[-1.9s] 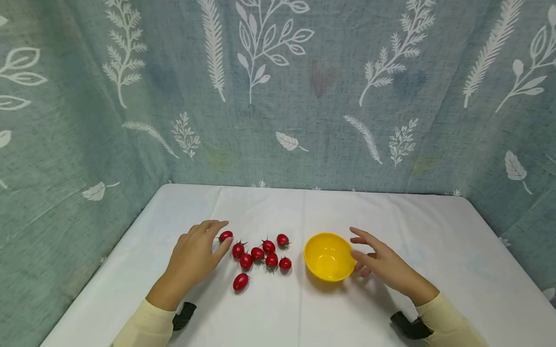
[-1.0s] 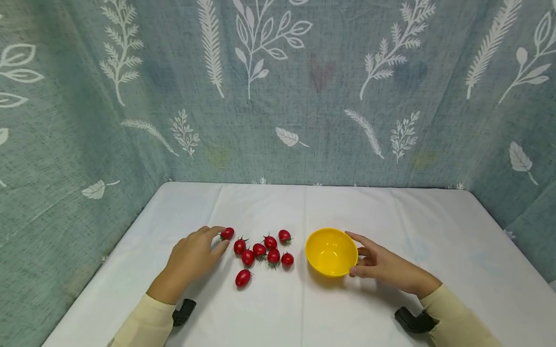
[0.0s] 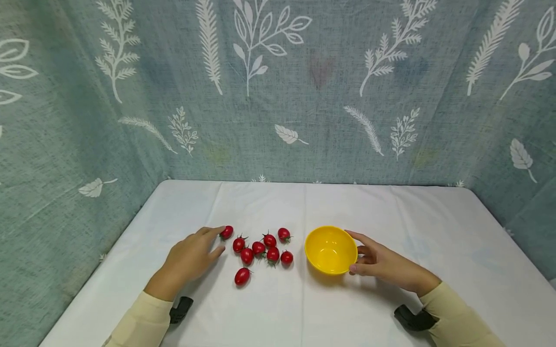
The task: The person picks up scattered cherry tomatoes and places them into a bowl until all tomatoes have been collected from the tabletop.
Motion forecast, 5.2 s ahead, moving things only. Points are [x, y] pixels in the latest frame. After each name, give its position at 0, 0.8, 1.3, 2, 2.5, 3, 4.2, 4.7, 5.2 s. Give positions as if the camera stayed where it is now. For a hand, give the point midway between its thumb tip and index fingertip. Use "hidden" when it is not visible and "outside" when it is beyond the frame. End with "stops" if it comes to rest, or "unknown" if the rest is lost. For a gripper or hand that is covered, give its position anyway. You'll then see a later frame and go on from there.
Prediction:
red cherry tomato: [227, 232] [227, 232] [229, 233] [228, 232] [225, 230] [231, 222] [266, 221] [286, 226] [303, 235]
left hand: [215, 238] [215, 233] [219, 235] [220, 235] [217, 232] [222, 225] [257, 224] [277, 228] [293, 235]

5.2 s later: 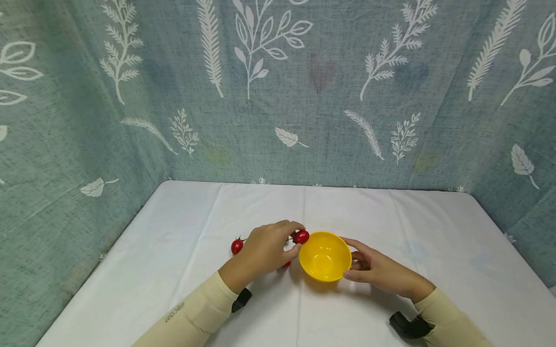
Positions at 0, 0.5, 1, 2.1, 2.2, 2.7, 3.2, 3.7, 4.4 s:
red cherry tomato: [301, 237] [309, 242] [315, 245] [322, 257] stops
left hand: [292, 238] [299, 243] [304, 245] [313, 259] [313, 258] [311, 255] [293, 247] [281, 251] [278, 260]

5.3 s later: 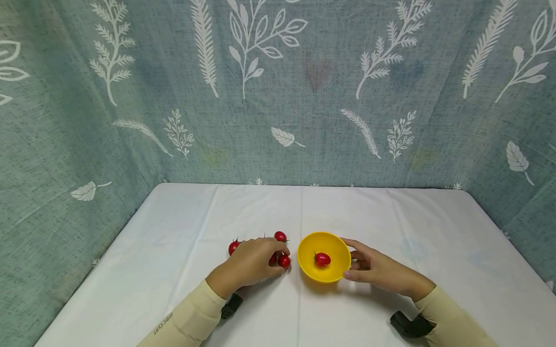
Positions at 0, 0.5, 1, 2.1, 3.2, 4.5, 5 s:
red cherry tomato: [284, 261] [285, 259] [285, 256] [287, 245] [305, 244] [314, 249] [316, 250]
left hand: [276, 264] [277, 261] [277, 258] [278, 246] [297, 244] [304, 251] [307, 252]

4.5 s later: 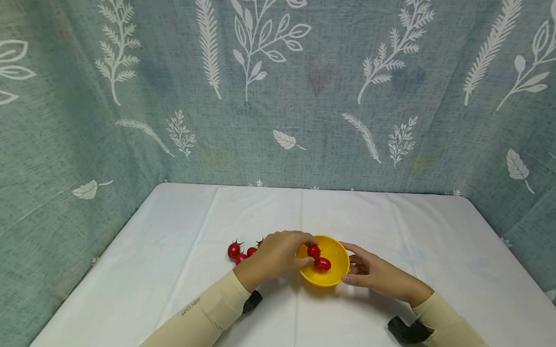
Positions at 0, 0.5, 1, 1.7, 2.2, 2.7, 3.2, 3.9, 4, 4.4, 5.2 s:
red cherry tomato: [314, 252] [316, 253] [317, 255] [316, 257] [312, 267] stops
left hand: [304, 254] [306, 255] [307, 257] [307, 258] [308, 257] [298, 254] [282, 249] [267, 255] [266, 256] [264, 259] [263, 264]

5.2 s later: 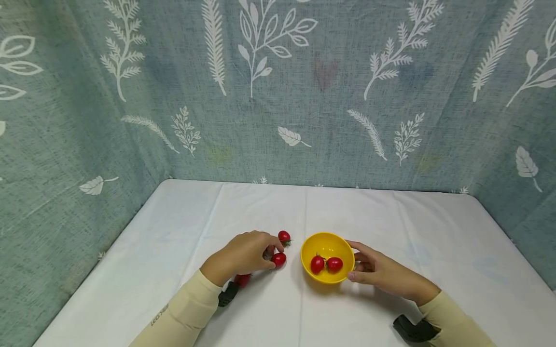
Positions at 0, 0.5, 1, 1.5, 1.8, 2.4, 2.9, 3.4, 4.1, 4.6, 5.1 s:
red cherry tomato: [279, 259] [280, 262] [283, 263] [282, 263] [282, 263] [283, 261] [284, 259] [289, 253] [301, 248] [304, 247] [308, 247]
left hand: [268, 260] [270, 263] [272, 264] [274, 263] [274, 264] [275, 263] [276, 261] [281, 255] [291, 249] [296, 249] [299, 249]

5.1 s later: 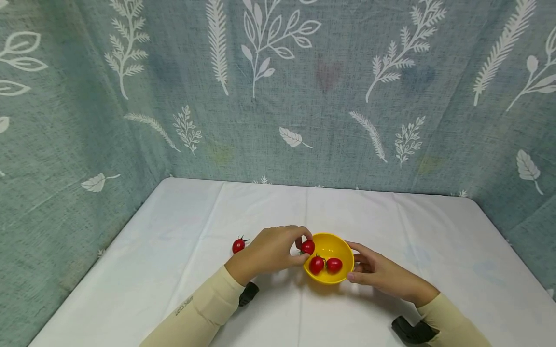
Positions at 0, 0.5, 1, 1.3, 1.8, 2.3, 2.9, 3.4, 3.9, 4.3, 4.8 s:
left hand: [299, 250] [301, 250] [304, 251] [305, 251] [307, 253] [307, 253] [299, 249] [287, 247] [277, 248] [264, 249] [248, 256]

